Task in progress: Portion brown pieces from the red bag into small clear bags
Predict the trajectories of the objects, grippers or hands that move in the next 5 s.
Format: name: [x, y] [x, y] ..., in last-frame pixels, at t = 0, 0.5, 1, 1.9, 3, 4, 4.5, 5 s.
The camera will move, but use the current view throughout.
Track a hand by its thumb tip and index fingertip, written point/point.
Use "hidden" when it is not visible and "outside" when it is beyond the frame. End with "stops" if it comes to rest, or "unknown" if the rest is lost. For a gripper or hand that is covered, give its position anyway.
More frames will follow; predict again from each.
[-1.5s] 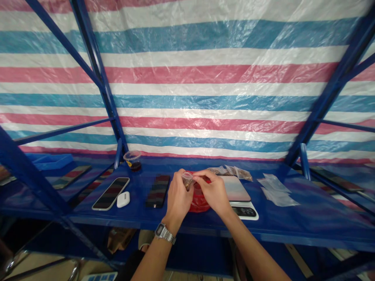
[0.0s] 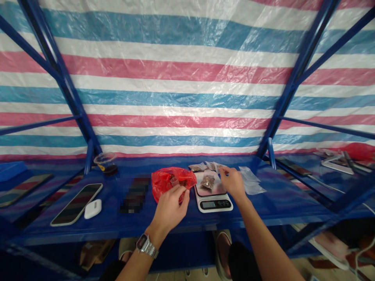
small clear zip bag: [208, 183] [207, 184] [187, 186] [179, 192] [181, 182] [207, 185] stops
left hand: [187, 191]/[189, 197] [199, 207]/[201, 216] [188, 184]/[189, 180] [183, 193]/[188, 189] unknown
right hand: [221, 169]/[219, 169] [215, 172]/[214, 173] [190, 173]/[189, 167] [179, 180]/[177, 177] [187, 177]/[187, 173] [223, 168]/[220, 167] [223, 168]/[218, 167] [217, 174]/[216, 174]

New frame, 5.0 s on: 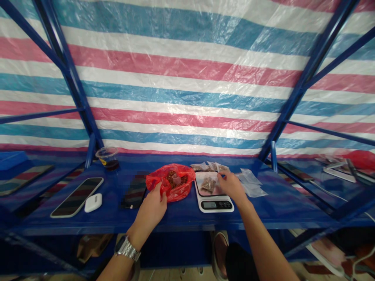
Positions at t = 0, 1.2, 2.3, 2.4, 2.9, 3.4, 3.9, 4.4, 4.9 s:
small clear zip bag: [209, 185] [177, 184] [210, 183] [210, 184] [211, 184] [211, 184] [212, 184] [194, 187] [189, 185]
left hand: [163, 192]/[162, 183] [179, 182]/[182, 186] [179, 184]/[176, 170] [181, 184]/[178, 170] [185, 191]/[188, 179] [185, 194]/[189, 183] [186, 195]/[191, 185] [192, 180]/[194, 179] [187, 178]/[190, 178]
right hand: [219, 175]/[217, 174] [177, 173]/[174, 170] [216, 173]/[215, 171] [219, 173]/[217, 170] [227, 169]/[224, 170] [225, 172]/[222, 172] [219, 173]/[218, 171] [199, 174]/[198, 170] [191, 175]/[193, 168]

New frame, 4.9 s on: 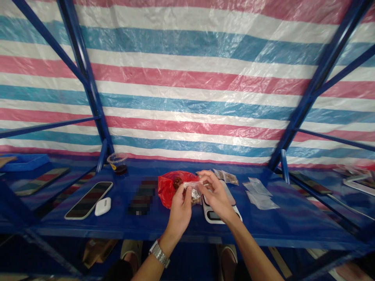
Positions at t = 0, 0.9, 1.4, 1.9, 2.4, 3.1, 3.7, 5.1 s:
small clear zip bag: [195, 193] [193, 193] [194, 194] [194, 196] [233, 171] [232, 178] stops
small clear zip bag: hidden hidden hidden hidden hidden [252, 186] [196, 185] [187, 192]
left hand: [194, 186]/[197, 186] [191, 185]/[195, 186] [192, 186]/[194, 187] [192, 187]/[193, 193] [186, 185]/[187, 178] [181, 185]/[187, 183] [199, 187]/[197, 179] [196, 192]/[194, 183]
right hand: [197, 183]/[199, 176] [193, 184]/[199, 175] [192, 183]/[197, 176] [192, 185]/[198, 177] [235, 167]/[238, 165] [252, 186]/[252, 182] [203, 193]/[201, 191] [193, 195]/[186, 195]

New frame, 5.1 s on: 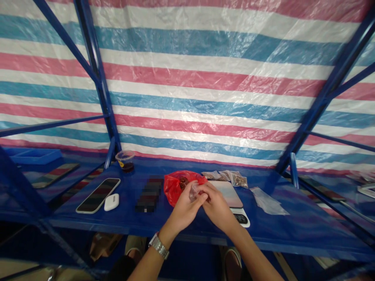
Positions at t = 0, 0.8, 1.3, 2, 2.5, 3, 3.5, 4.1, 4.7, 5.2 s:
small clear zip bag: [195, 192] [182, 191] [178, 192] [173, 189] [188, 206] [178, 198] [180, 189] [182, 193] [180, 193] [175, 189]
small clear scoop cup: hidden hidden [189, 182] [198, 190] [198, 194] [192, 192] [193, 183] [185, 189] [194, 186] [191, 191]
red plastic bag of brown pieces: [181, 187] [181, 187] [184, 188] [185, 189] [188, 185] stops
left hand: [205, 192]/[202, 183] [187, 187]/[188, 189] [181, 192]/[180, 194] [177, 183]/[179, 185] [193, 198]/[195, 201] [182, 188]/[185, 190] [183, 190]/[181, 182] [185, 194]/[185, 185] [182, 195]/[178, 190] [178, 193]/[178, 187]
right hand: [200, 195]/[194, 194] [199, 189]/[193, 187] [190, 184]/[187, 181] [208, 193]/[194, 187] [206, 198]/[192, 195] [198, 198]/[187, 194] [195, 188]/[191, 182] [188, 193]/[175, 188] [198, 186]/[190, 183] [194, 193]/[185, 190]

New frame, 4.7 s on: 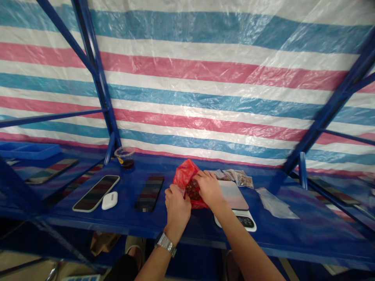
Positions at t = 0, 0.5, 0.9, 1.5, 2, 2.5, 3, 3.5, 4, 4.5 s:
small clear zip bag: [181, 193] [176, 189] [177, 189] [182, 189] [179, 197] [183, 201] [180, 197] [175, 193] [181, 192] [181, 192]
small clear scoop cup: [196, 185] [193, 190] [193, 187] [185, 185] [196, 193] [198, 195] [195, 195] [191, 191] [186, 188] [185, 188]
left hand: [183, 195]/[179, 190] [179, 192]/[179, 186] [181, 188]/[181, 187] [183, 192]/[186, 185] [182, 199]/[178, 195] [185, 205]/[185, 197] [183, 198]/[183, 193] [179, 195]/[179, 191] [185, 194]/[184, 190] [184, 193]/[182, 187]
right hand: [201, 185]/[192, 182] [196, 193]/[187, 189] [197, 189]/[191, 183] [191, 188]/[177, 183] [204, 198]/[193, 194] [206, 201]/[193, 197] [201, 202]/[188, 195] [199, 195]/[190, 188] [193, 192]/[181, 187] [192, 191]/[176, 186]

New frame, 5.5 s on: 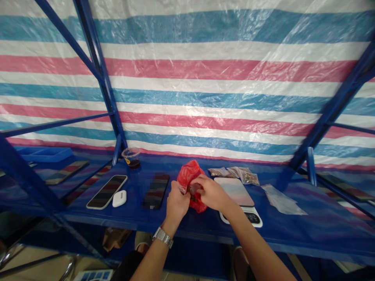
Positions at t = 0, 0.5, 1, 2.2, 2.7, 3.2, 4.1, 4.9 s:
small clear zip bag: [182, 190] [183, 188] [180, 186] [183, 187] [181, 190] [182, 187] [184, 193] [187, 200]
small clear scoop cup: [195, 188] [198, 186] [198, 188] [186, 183] [199, 189] [201, 184] [204, 192] [203, 190]
left hand: [188, 191]/[182, 188] [185, 191]/[183, 186] [185, 187]/[183, 184] [187, 187]/[186, 183] [183, 194]/[181, 189] [182, 189]/[183, 185] [188, 196]/[187, 194] [192, 191]/[188, 191]
right hand: [202, 192]/[192, 188] [206, 190]/[197, 185] [204, 194]/[193, 187] [194, 184]/[182, 179] [207, 193]/[197, 188] [208, 189]/[198, 183] [213, 200]/[202, 192] [208, 196]/[197, 188]

